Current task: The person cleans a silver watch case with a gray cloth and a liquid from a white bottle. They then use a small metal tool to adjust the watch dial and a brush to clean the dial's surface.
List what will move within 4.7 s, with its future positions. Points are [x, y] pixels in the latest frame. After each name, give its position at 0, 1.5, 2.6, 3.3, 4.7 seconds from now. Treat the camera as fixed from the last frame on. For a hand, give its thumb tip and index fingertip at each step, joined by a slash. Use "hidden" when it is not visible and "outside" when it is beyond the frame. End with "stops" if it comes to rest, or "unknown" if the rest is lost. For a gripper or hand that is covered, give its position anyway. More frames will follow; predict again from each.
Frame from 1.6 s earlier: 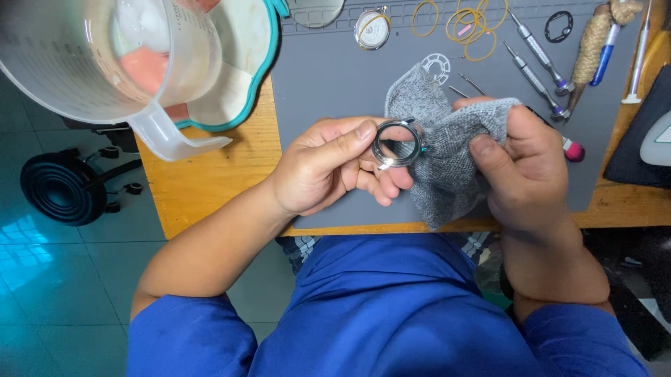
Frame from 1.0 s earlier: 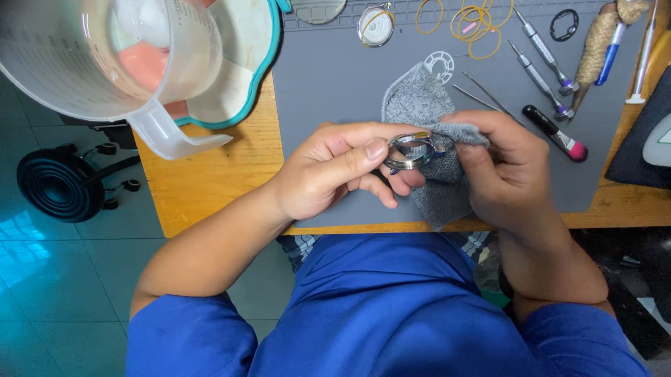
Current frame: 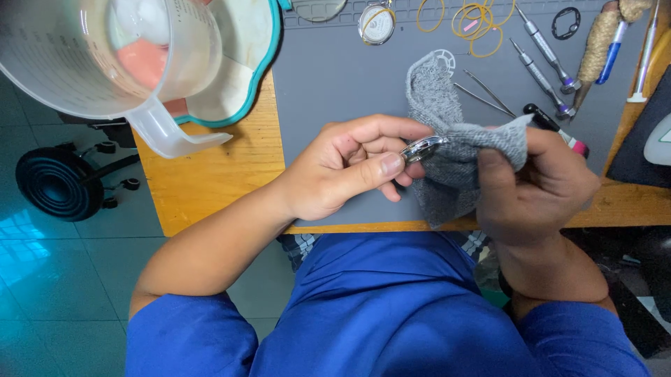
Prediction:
silver watch case: [420, 149] [391, 115] [407, 111] [420, 136] [410, 133]
gray cloth: [453, 147] [444, 130] [424, 97] [434, 111] [423, 88]
left hand: [397, 164]/[428, 134] [369, 96]/[419, 112] [402, 130]/[416, 93] [408, 154]/[427, 113] [405, 160]/[414, 101]
right hand: [495, 144]/[492, 135] [488, 94]/[505, 88] [410, 151]/[418, 127] [430, 153]/[455, 140] [394, 210]/[398, 169]

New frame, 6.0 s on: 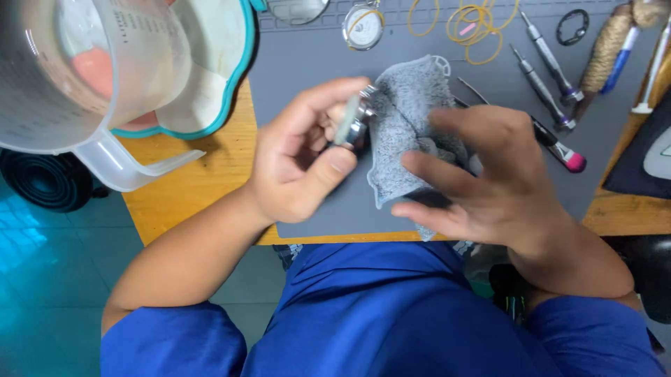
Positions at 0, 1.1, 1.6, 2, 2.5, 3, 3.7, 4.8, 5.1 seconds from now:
silver watch case: [354, 118] [371, 96] [341, 70] [327, 81] [356, 127] [375, 193] [354, 188] [352, 195] [351, 195]
gray cloth: [411, 131] hidden outside outside stops
white plastic bottle: [659, 154] [659, 154] [659, 154] [659, 154] [564, 155] [373, 151] [400, 161] [407, 153] [411, 150]
white bottle cap: hidden [514, 176] [514, 176] [514, 176] [514, 176] [520, 185] [533, 202] [444, 245] [447, 257]
left hand: [349, 157]/[360, 86] [368, 130]/[369, 69] [342, 96]/[340, 43] [330, 96]/[322, 60] [333, 137]/[363, 96] [406, 261]/[435, 153] [394, 221]/[414, 162] [389, 224]/[413, 168] [389, 228]/[411, 170]

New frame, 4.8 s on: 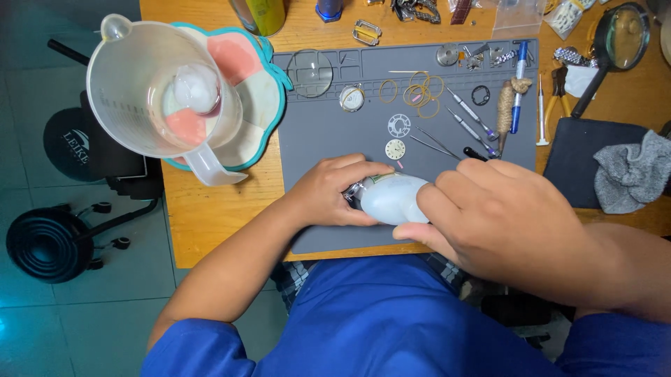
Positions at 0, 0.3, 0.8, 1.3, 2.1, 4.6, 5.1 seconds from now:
silver watch case: [354, 195] [353, 194] [353, 193] [354, 194] [354, 193] [348, 153] [395, 128]
white plastic bottle: [392, 199] [394, 198] [393, 198] [394, 198] [393, 197] [213, 12] [213, 12]
left hand: [382, 216]/[393, 171] [382, 218]/[392, 171] [381, 217]/[392, 169] [381, 216]/[393, 170] [383, 217]/[391, 170] [343, 138]/[360, 137] [386, 114]/[404, 108]
right hand: [399, 237]/[454, 216] [388, 263]/[446, 204] [400, 265]/[421, 188] [433, 222]/[417, 207] [410, 222]/[425, 207] unknown

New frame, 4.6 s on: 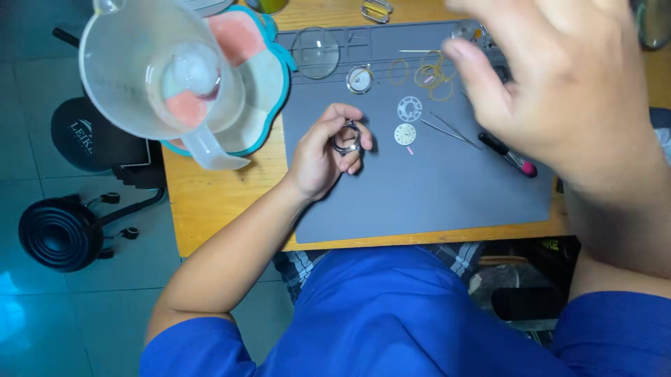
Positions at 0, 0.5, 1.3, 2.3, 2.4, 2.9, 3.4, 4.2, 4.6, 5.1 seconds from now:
silver watch case: [347, 137] [396, 110] [392, 90] [397, 102] [398, 102] [405, 107] [403, 105] [388, 95] [383, 95] [410, 111]
small silver screwdriver with purple end: [480, 115] [480, 115] [471, 104] [413, 119] [414, 121] [422, 122] [421, 125] [443, 130] [443, 119] [441, 120]
left hand: [341, 121]/[360, 120] [386, 94]/[406, 89] [377, 77]/[402, 67] [385, 86]/[415, 85] [388, 86]/[417, 84] [398, 94]/[420, 91] [393, 91]/[416, 92] [372, 72]/[402, 78] [374, 90]/[399, 82] [409, 113]/[421, 107]

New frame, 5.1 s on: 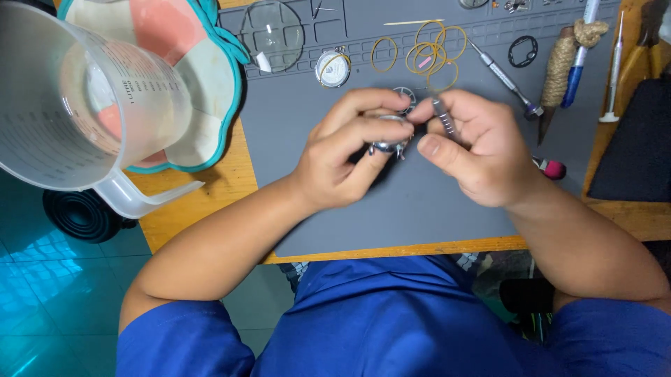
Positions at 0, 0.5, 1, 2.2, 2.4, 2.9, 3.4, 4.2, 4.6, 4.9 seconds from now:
silver watch case: [389, 136] [399, 129] [399, 129] [405, 119] [406, 114] [383, 98] [371, 89] [378, 104] [393, 159] [396, 195]
small silver screwdriver with purple end: [445, 119] [448, 113] [446, 112] [454, 94] [454, 94] [450, 89] [428, 127] [421, 130] hidden hidden
left hand: [387, 139]/[405, 130] [382, 142]/[392, 109] [390, 148]/[389, 116] [401, 142]/[394, 95] [401, 141]/[390, 83] [393, 125]/[387, 68] [354, 97]/[395, 77] [371, 120]/[394, 67] [406, 195]/[406, 120] [426, 223]/[416, 157]
right hand: [424, 138]/[417, 123] [420, 145]/[427, 106] [419, 139]/[424, 105] [432, 118]/[434, 91] [433, 116]/[434, 89] [448, 104]/[434, 86] [414, 121]/[406, 90] [416, 122]/[400, 99] [416, 142]/[405, 132] [402, 207]/[410, 169]

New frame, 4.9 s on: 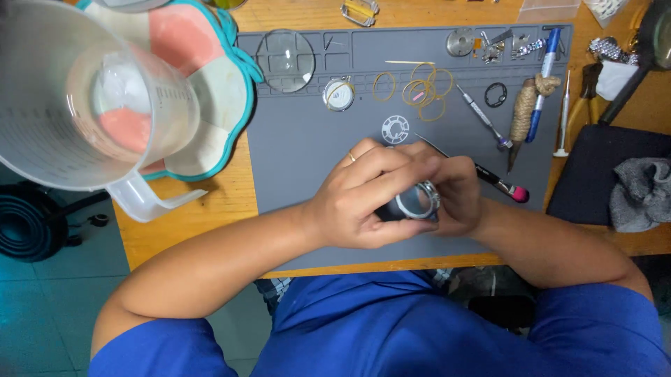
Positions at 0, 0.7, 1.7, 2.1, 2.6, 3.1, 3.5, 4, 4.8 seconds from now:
silver watch case: [417, 200] [418, 171] [411, 164] [409, 163] [408, 161] [408, 161] [399, 155] [380, 129] [367, 159]
small silver screwdriver with purple end: hidden hidden hidden hidden hidden hidden hidden [529, 133] [542, 178]
left hand: [442, 226]/[438, 166] [440, 192]/[426, 133] [435, 183]/[422, 134] [434, 181]/[420, 132] [432, 181]/[418, 130] [433, 181]/[418, 129] [421, 171]/[408, 120] [390, 131]/[393, 107] [368, 143]/[383, 131]
right hand: [415, 214]/[424, 179] [408, 192]/[416, 171] [399, 181]/[409, 167] [398, 182]/[408, 170] [391, 183]/[407, 169] [389, 187]/[407, 171] [402, 171]/[407, 152] [535, 140]/[523, 121] [508, 171]/[502, 162]

